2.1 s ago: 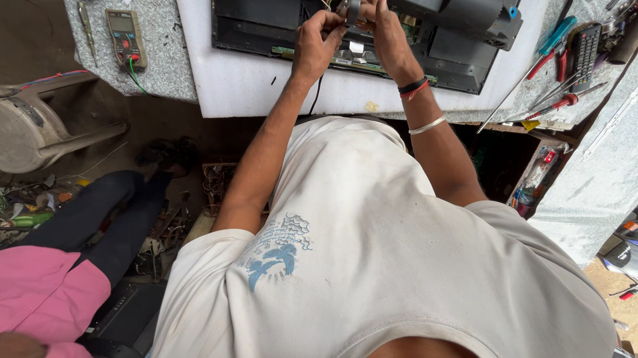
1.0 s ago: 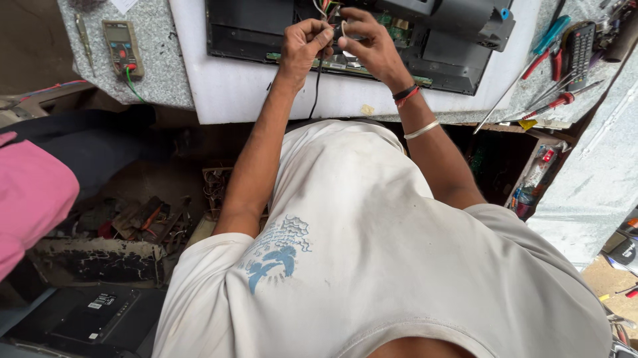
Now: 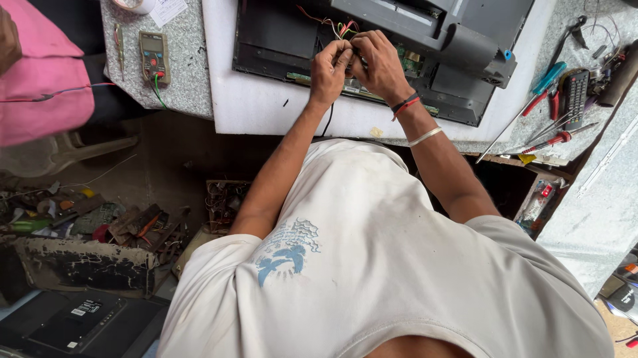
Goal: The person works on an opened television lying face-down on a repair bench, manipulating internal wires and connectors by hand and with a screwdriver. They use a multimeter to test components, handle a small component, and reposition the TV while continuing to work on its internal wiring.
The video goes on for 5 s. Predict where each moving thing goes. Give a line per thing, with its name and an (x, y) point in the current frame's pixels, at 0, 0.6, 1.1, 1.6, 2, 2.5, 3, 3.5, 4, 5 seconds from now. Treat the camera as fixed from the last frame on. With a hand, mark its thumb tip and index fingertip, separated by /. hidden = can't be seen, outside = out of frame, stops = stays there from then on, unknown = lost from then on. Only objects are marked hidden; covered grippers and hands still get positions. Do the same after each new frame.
black electrical tape roll: (357, 59) (369, 29) (411, 21) (383, 47) (362, 57) (353, 42) (344, 53) (361, 42) (371, 45) (363, 41)
black power cord with spliced coloured wires: (342, 37) (346, 21) (341, 35) (345, 31) (345, 33) (342, 33) (345, 31) (348, 33) (345, 31) (343, 39)
left hand: (357, 41)/(359, 40) (359, 13)/(367, 12) (354, 36)/(343, 9) (367, 43)/(360, 9) (355, 27)/(358, 25) (367, 45)/(357, 13) (358, 47)/(353, 39) (355, 45)/(356, 31) (357, 36)/(355, 25) (351, 27)/(354, 21)
right hand: (352, 58)/(353, 43) (356, 17)/(364, 13) (399, 18)/(400, 16) (366, 49)/(369, 44) (361, 52)/(362, 52) (357, 52)/(353, 41) (356, 38)/(359, 38) (359, 26)/(354, 34) (352, 37)/(354, 24) (362, 48)/(358, 42)

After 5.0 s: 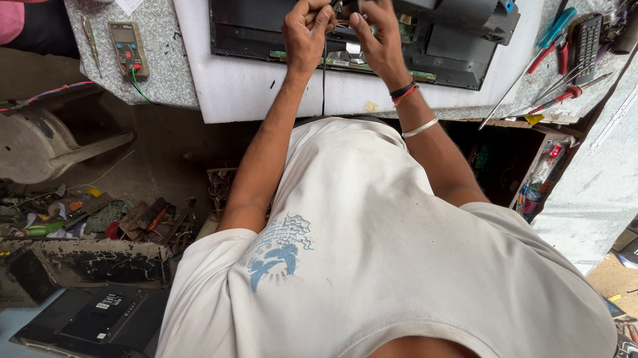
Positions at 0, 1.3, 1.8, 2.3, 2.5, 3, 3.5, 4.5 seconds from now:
black electrical tape roll: (349, 9) (352, 13) (356, 11) (348, 18) (350, 23) (352, 8) (342, 12) (349, 25)
left hand: outside (351, 8)/outside (357, 14)/(353, 12) (347, 2)/outside (347, 7)/(349, 4) (353, 11)/(351, 12) (348, 8)/(351, 12) (340, 8)/outside
right hand: (349, 18)/(344, 11) (347, 28)/(352, 21) (357, 8)/(349, 5) (363, 10)/(353, 22) (353, 22)/(352, 26) outside (372, 8)/outside (343, 17)/(342, 6)

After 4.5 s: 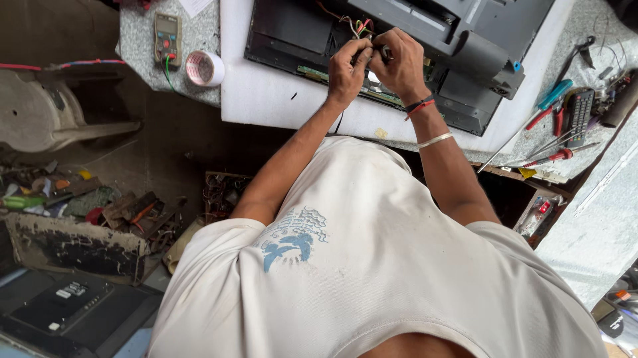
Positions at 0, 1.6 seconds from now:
black electrical tape roll: (384, 53) (516, 112)
black power cord with spliced coloured wires: (363, 36) (357, 56)
left hand: (376, 39)/(378, 31) (362, 28)/(369, 24)
right hand: (375, 47)/(376, 38) (362, 73)/(368, 62)

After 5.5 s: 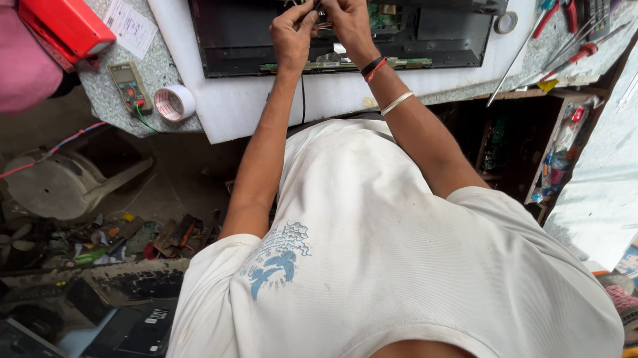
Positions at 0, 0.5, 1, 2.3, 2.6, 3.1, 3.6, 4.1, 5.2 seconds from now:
black electrical tape roll: (505, 23) hidden hidden (333, 13) (339, 10) (335, 15) outside outside (339, 18)
black power cord with spliced coloured wires: (315, 8) (302, 9) (290, 7) (312, 13) (310, 11) outside outside (316, 3) (317, 2)
left hand: outside outside (294, 1)/outside outside outside outside outside outside (334, 1)/outside

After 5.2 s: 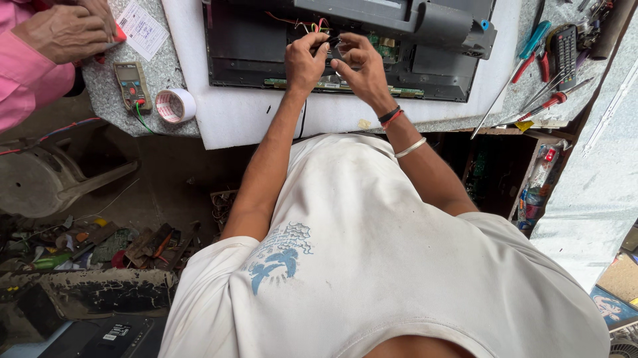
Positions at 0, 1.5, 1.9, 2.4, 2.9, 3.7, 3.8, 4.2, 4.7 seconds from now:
black electrical tape roll: (337, 49) (329, 54) (332, 40) (328, 41) hidden hidden hidden hidden (486, 37)
black power cord with spliced coloured wires: (318, 34) (313, 34) (312, 34) (310, 33) (309, 31) (314, 30) (312, 30) (309, 28) (301, 36)
left hand: (334, 34)/(333, 25) (329, 32)/(326, 26) (323, 35)/(324, 25) (323, 44)/(323, 30) (322, 42)/(316, 34) (321, 34)/(319, 25) (320, 33)/(319, 25) (313, 27)/(313, 20) (308, 33)/(309, 23)
right hand: (330, 59)/(341, 64) (340, 73)/(328, 68) (326, 56)/(331, 43) (324, 52)/(326, 31) (321, 49)/(323, 43) (316, 40)/(324, 42) (313, 41)/(324, 43) (309, 36)/(320, 45) (476, 12)/(480, 24)

